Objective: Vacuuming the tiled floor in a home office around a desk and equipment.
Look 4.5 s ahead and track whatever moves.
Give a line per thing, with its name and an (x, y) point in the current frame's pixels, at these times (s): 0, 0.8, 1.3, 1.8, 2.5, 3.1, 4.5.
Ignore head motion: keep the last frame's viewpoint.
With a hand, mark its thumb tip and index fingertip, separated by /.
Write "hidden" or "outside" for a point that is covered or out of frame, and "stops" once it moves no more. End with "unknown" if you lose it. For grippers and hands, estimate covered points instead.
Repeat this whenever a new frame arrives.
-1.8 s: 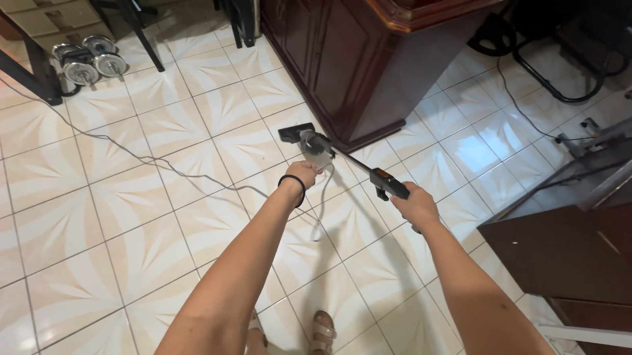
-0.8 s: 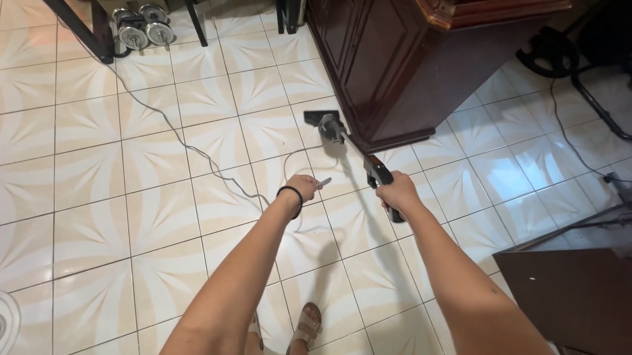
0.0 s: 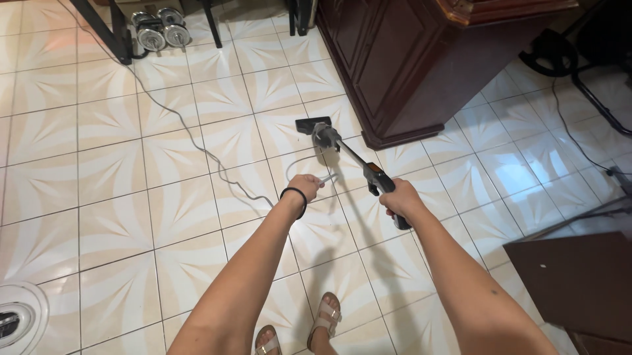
grey and black stick vacuum: (331, 138) (333, 138) (295, 152) (266, 123) (225, 125) (190, 110) (81, 144)
grey power cord: (223, 174) (226, 176) (214, 174) (196, 162) (181, 160) (159, 145) (61, 164)
left hand: (317, 184)/(324, 186) (326, 193)/(334, 195) (317, 187)/(320, 188) (268, 182)/(276, 183) (252, 162)/(257, 162) (207, 162)/(212, 158) (133, 193)/(141, 190)
right hand: (384, 199)/(384, 190) (382, 203)/(385, 196) (361, 225)/(363, 212) (317, 176)/(319, 170) (285, 182)/(287, 176) (244, 169)/(249, 161) (141, 201)/(152, 193)

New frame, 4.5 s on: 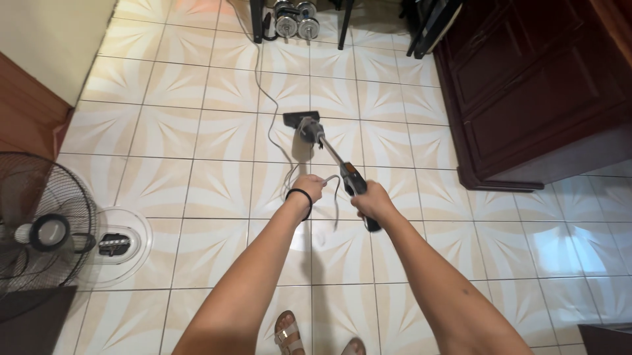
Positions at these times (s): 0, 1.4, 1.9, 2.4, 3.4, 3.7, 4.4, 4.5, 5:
grey and black stick vacuum: (316, 134) (258, 167) (202, 121) (172, 113) (134, 155) (129, 156) (94, 88) (89, 85) (45, 87)
grey power cord: (274, 143) (232, 129) (178, 132) (147, 118) (134, 114) (125, 115) (68, 98) (67, 95) (38, 96)
left hand: (322, 186)/(327, 185) (278, 203)/(282, 202) (197, 187)/(204, 185) (211, 158)/(217, 153) (193, 177)/(198, 172) (187, 177)/(193, 171) (114, 139)/(122, 127) (105, 130)/(114, 120) (105, 126)/(115, 119)
right hand: (354, 199)/(358, 194) (309, 243)/(314, 232) (234, 192)/(244, 185) (212, 192)/(222, 184) (186, 246)/(198, 232) (184, 243)/(197, 228) (131, 154)/(145, 149) (125, 152)/(139, 147) (98, 163)/(112, 156)

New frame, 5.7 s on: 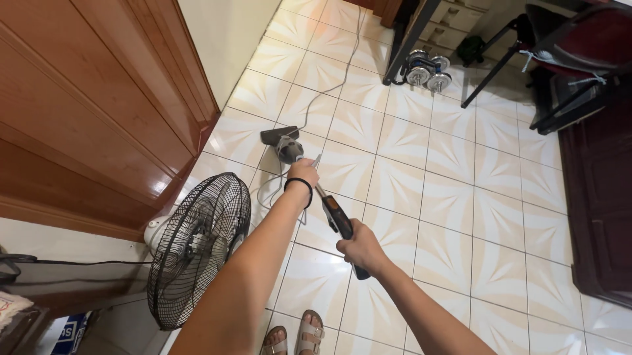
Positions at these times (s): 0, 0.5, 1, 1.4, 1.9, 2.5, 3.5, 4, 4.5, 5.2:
grey and black stick vacuum: (293, 153) (288, 124) (265, 132) (266, 129) (257, 135) (252, 156) (289, 210) (383, 272) (426, 279) (425, 283)
grey power cord: (307, 113) (306, 96) (280, 92) (286, 90) (274, 94) (268, 110) (287, 149) (353, 196) (415, 220) (400, 211)
left hand: (312, 174)/(316, 163) (295, 169)/(298, 158) (291, 164)/(291, 153) (280, 164)/(281, 152) (286, 166)/(284, 155) (287, 173)/(289, 162) (327, 215)/(327, 200) (405, 267)/(403, 247) (412, 322)/(415, 299) (444, 324)/(434, 330)
right hand: (340, 242)/(343, 231) (322, 199)/(327, 190) (316, 209)/(317, 196) (309, 205)/(313, 193) (311, 209)/(312, 196) (330, 237)/(330, 220) (384, 290)/(382, 271) outside/(495, 346) outside outside

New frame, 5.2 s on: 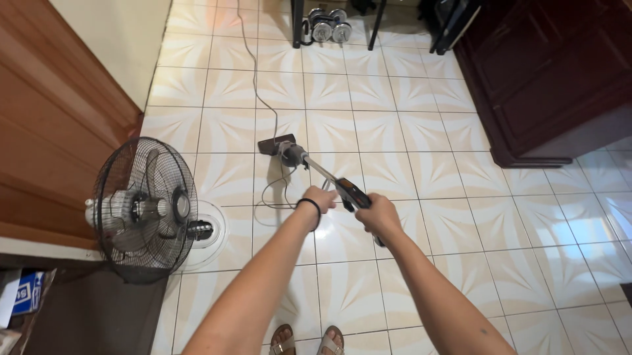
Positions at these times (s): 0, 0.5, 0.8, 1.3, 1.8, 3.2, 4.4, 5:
grey and black stick vacuum: (296, 155) (312, 164) (337, 164) (359, 143) (409, 134) (462, 115) (519, 97) (538, 115)
grey power cord: (275, 117) (284, 122) (308, 121) (344, 104) (379, 98) (433, 81) (453, 74) (486, 96)
left hand: (337, 192)/(334, 200) (386, 214)/(373, 213) (399, 222)/(388, 220) (399, 194)/(390, 193) (456, 186)/(443, 188) (509, 150)/(499, 152) (505, 155)/(498, 150) (585, 137)/(563, 138)
right hand: (360, 214)/(362, 209) (377, 229)/(380, 223) (388, 234)/(392, 225) (392, 212)/(393, 196) (454, 203)/(451, 186) (513, 163)/(511, 151) (558, 149)/(555, 141) (605, 145)/(598, 143)

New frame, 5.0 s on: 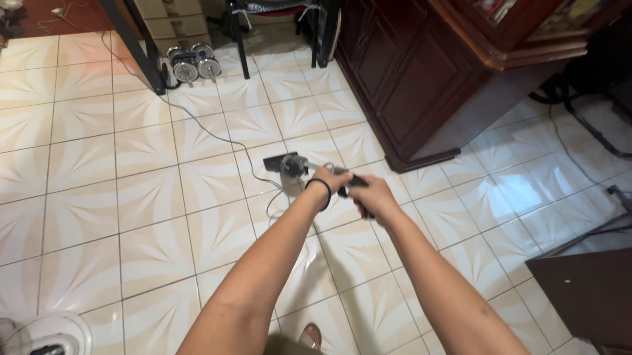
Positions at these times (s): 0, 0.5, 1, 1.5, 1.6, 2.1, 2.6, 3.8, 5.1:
grey and black stick vacuum: (297, 165) (296, 155) (338, 143) (339, 128) (345, 128) (370, 120) (409, 124) (426, 130) (475, 187)
grey power cord: (246, 151) (242, 164) (260, 167) (261, 155) (262, 155) (279, 155) (332, 158) (342, 161) (375, 214)
left hand: (352, 175)/(342, 175) (354, 182)/(343, 181) (400, 166)/(387, 166) (400, 166)/(383, 163) (414, 163)/(396, 160) (421, 158)/(407, 156) (480, 159)/(461, 157) (451, 158)/(457, 163) (496, 234)/(497, 236)
right hand: (350, 192)/(350, 188) (342, 193)/(342, 188) (388, 175)/(386, 170) (388, 168)/(387, 163) (402, 167)/(401, 160) (413, 159)/(412, 152) (477, 163)/(472, 155) (478, 175)/(471, 165) (541, 245)/(530, 226)

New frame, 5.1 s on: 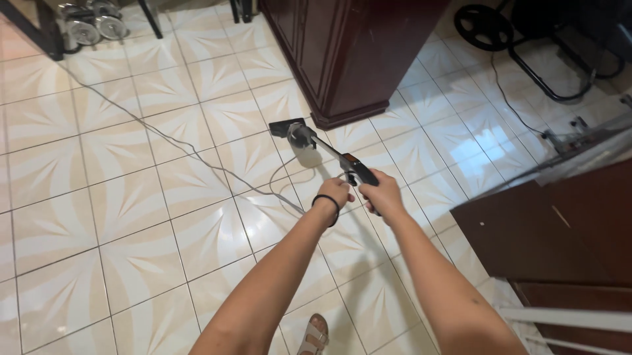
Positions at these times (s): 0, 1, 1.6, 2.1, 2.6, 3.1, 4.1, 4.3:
grey and black stick vacuum: (306, 136) (335, 151) (306, 128) (314, 141) (341, 141) (390, 190) (414, 176) (418, 168)
grey power cord: (223, 170) (245, 176) (230, 163) (227, 166) (261, 169) (306, 199) (326, 194) (329, 189)
left hand: (345, 185)/(350, 187) (398, 188)/(386, 189) (371, 173)/(359, 174) (400, 177)/(388, 184) (403, 179)/(391, 182) (482, 225)/(466, 228) (502, 216)/(478, 209) (496, 198)/(477, 197)
right hand: (361, 189)/(361, 173) (402, 205)/(397, 186) (363, 183)/(358, 169) (397, 197)/(393, 188) (407, 202)/(400, 189) (496, 258)/(480, 238) (507, 234)/(499, 225) (499, 214)/(493, 209)

